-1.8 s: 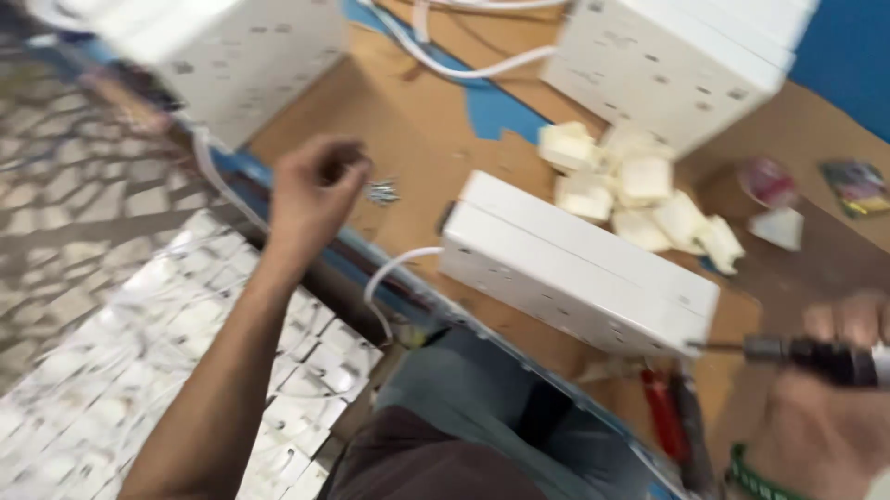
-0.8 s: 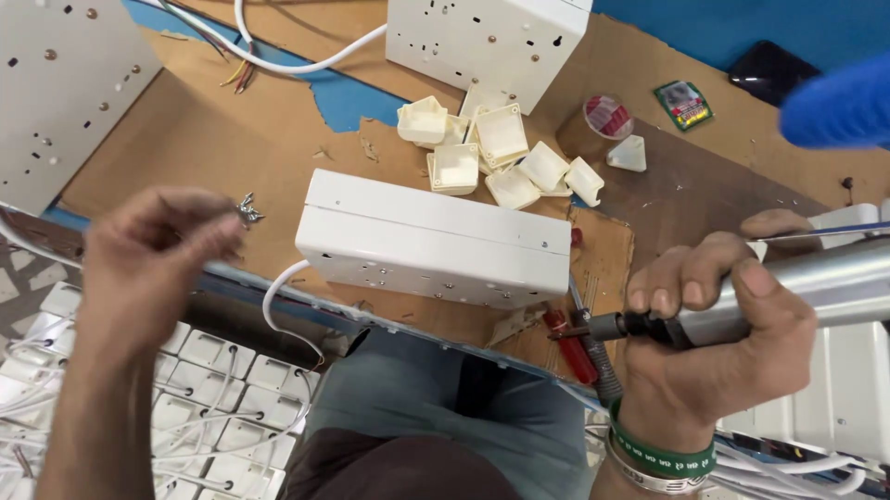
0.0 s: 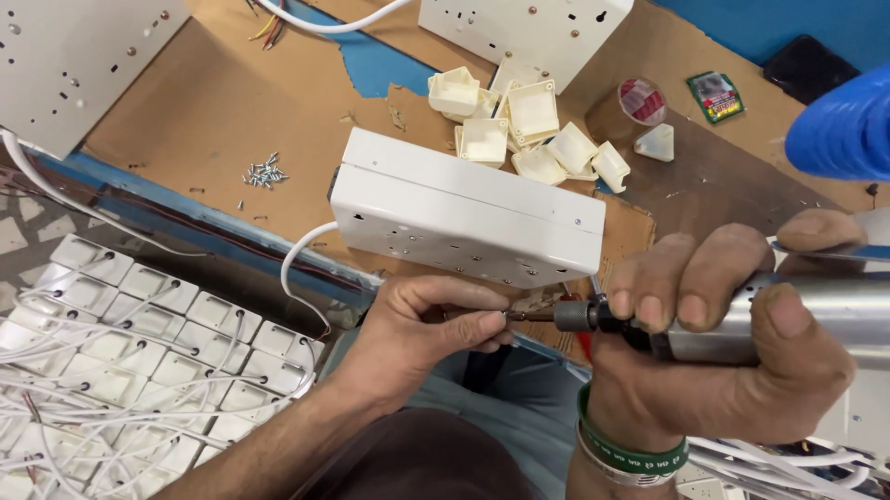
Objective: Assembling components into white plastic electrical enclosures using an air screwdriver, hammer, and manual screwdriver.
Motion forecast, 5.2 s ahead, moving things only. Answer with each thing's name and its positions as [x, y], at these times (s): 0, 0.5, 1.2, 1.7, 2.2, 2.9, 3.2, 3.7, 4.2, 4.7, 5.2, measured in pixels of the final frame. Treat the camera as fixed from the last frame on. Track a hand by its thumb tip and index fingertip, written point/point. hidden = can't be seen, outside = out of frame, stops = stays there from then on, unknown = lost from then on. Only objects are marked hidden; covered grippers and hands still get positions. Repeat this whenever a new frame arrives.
long white enclosure with cable: [467, 208] [467, 208] [467, 208] [467, 208] [451, 218] [458, 228] [454, 226] [452, 222] [452, 224] [481, 236] [473, 230]
silver air screwdriver with blue coiled hose: [779, 319] [749, 311] [700, 279] [657, 215] [531, 31] [464, 18] [455, 19] [445, 15] [454, 38] [815, 171] [656, 315]
small metal screw: [512, 315] [509, 309] [503, 315] [465, 267] [409, 190] [406, 200] [404, 207] [401, 204] hidden hidden hidden
left hand: [490, 321]/[500, 307] [488, 321]/[492, 303] [466, 325]/[470, 310] [425, 269]/[415, 228] [387, 202]/[309, 113] [383, 191]/[361, 177] [373, 190]/[352, 185] [372, 186]/[349, 182] [381, 186]/[358, 177] [397, 185]/[387, 157] [386, 173]/[391, 136]
right hand: [779, 312]/[772, 254] [741, 301]/[741, 253] [703, 281]/[683, 221] [635, 201]/[636, 139] [442, 35]/outside [361, 52]/[374, 11] [350, 64]/[366, 20] [345, 68]/[363, 26] [342, 80]/[361, 36] [745, 167]/[754, 153] [637, 322]/[669, 311]

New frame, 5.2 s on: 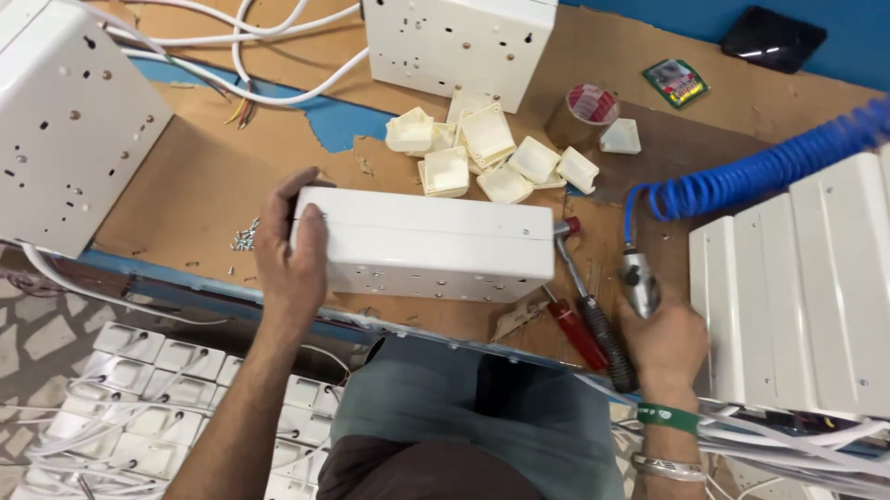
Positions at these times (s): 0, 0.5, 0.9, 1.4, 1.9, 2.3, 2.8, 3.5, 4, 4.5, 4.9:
long white enclosure with cable: [424, 243] [413, 251] [416, 284] [415, 252] [413, 252] [395, 271] [373, 229] [374, 192] stops
cream square plastic cover: hidden hidden hidden hidden hidden hidden hidden [560, 263] [369, 357] [347, 339] [350, 350]
small metal screw: hidden hidden [309, 288] [314, 266] [376, 309] [384, 367] [436, 309] [434, 253] stops
left hand: [310, 210]/[310, 176] [299, 238]/[292, 201] [292, 273]/[309, 237] [240, 304]/[284, 235] [322, 380]/[313, 266] [374, 420]/[317, 315] [461, 339]/[335, 270] [195, 244]/[180, 226] [201, 263]/[195, 264] [305, 339]/[308, 332] [343, 341]/[342, 331]
right hand: [620, 300]/[652, 283] [548, 297]/[547, 267] [550, 314]/[533, 290] [548, 264]/[532, 265] [508, 184]/[490, 174] [448, 165]/[422, 166] [405, 198]/[407, 185] [545, 340]/[550, 311] [400, 363]/[380, 335] [376, 347]/[356, 327] [361, 359]/[346, 344]

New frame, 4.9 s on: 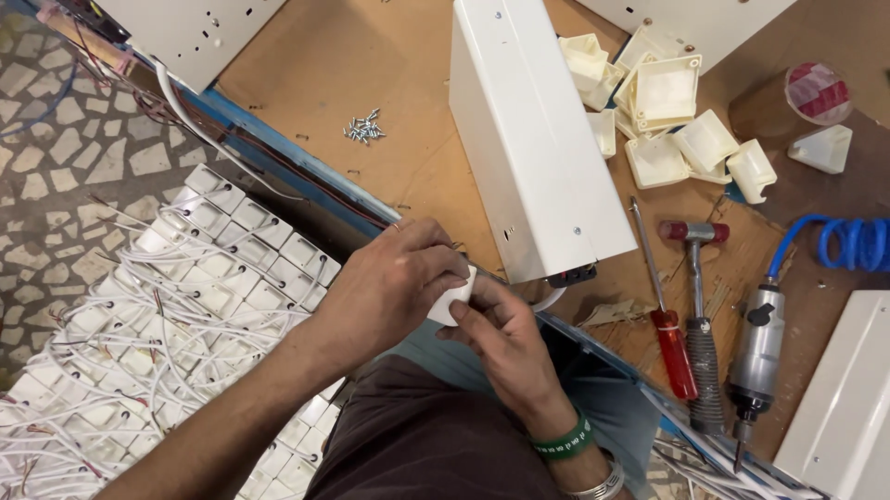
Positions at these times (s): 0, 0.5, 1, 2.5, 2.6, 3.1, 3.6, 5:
red-handled manual screwdriver: [663, 319] [663, 319] [663, 319] [663, 319] [663, 319] [663, 319] [663, 319] [681, 433]
cream square plastic cover: [453, 294] [435, 299] [437, 293] [455, 274] [456, 276] [522, 337] [566, 348] [572, 298]
small metal screw: hidden [458, 281] [460, 280] [488, 266] [489, 268] [547, 332] hidden hidden
left hand: [454, 285]/[456, 276] [439, 260]/[435, 250] [344, 138]/[342, 131] [413, 284]/[410, 277] [405, 268]/[408, 260] [513, 359]/[524, 347] [548, 330]/[567, 349] [560, 300]/[563, 297]
right hand: [459, 306]/[448, 285] [456, 312]/[443, 292] [461, 308]/[447, 290] [484, 292]/[467, 274] [484, 295]/[467, 274] [534, 350]/[541, 317] [644, 363]/[678, 337] [709, 475]/[715, 445]

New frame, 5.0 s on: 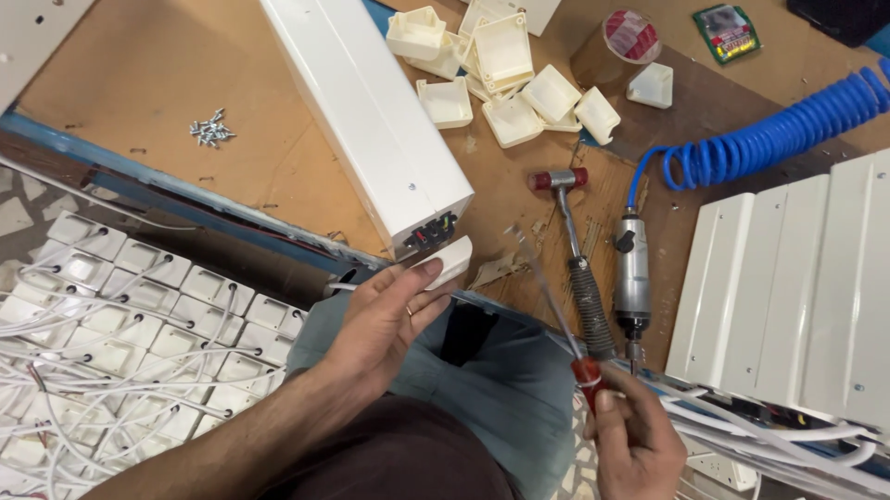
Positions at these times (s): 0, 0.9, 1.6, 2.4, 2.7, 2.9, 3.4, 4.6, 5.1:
red-handled manual screwdriver: [583, 367] [572, 390] [551, 367] [550, 367] [557, 363] [546, 375] [553, 373] [513, 399] [512, 398]
cream square plastic cover: [445, 262] [452, 266] [445, 244] [433, 230] [429, 232] [427, 235] [426, 234] [434, 234] [433, 232]
left hand: [430, 267]/[440, 265] [434, 273]/[441, 273] [439, 259]/[440, 252] [411, 248]/[429, 248] [405, 252]/[427, 254] [403, 254]/[423, 255] stops
right hand: [599, 395]/[600, 367] [599, 405]/[590, 386] [554, 386]/[570, 361] [566, 384]/[566, 367] [557, 388]/[561, 369] [563, 381]/[538, 391] [564, 381]/[544, 389] [511, 414]/[507, 400] [508, 415]/[503, 402]

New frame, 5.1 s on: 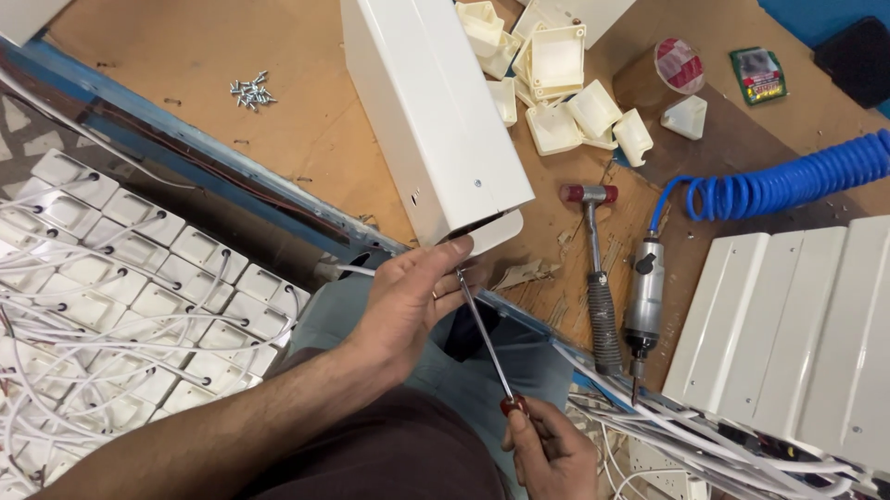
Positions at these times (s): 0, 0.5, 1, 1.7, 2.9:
red-handled manual screwdriver: [512, 401] [514, 390] [527, 383] [527, 378] [504, 393]
left hand: [456, 248]/[475, 254] [465, 249]/[481, 263] [465, 245]/[473, 262] [457, 240]/[470, 243] [485, 330]/[476, 322]
right hand: [516, 419]/[510, 406] [506, 403]/[522, 383] [519, 397]/[540, 374] [518, 394]/[538, 373] [522, 409]/[498, 400]

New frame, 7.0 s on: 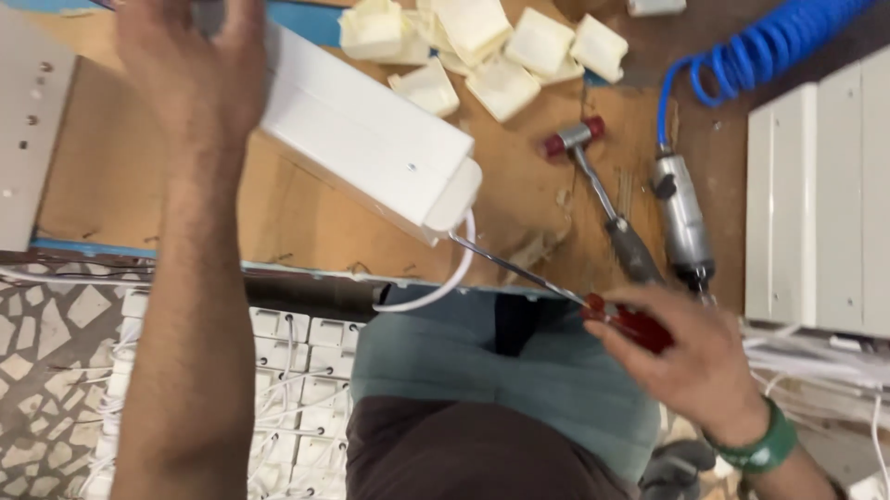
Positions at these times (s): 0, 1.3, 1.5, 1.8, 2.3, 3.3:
long white enclosure with cable: hidden [328, 126] [328, 126] [336, 120] [354, 118] [363, 111]
red-handled manual screwdriver: [590, 304] [560, 313] [564, 311] [575, 300] [604, 292] [596, 294]
cream square plastic cover: hidden [436, 196] [435, 195] [437, 191] [453, 181] [471, 178]
small metal screw: hidden [396, 165] [396, 163] [395, 158] [406, 152] [430, 140]
right hand: [591, 335]/[603, 301] [570, 322]/[569, 319] [573, 326]/[585, 306] [571, 325]/[591, 302] [602, 316]/[612, 298] [610, 313]/[606, 292]

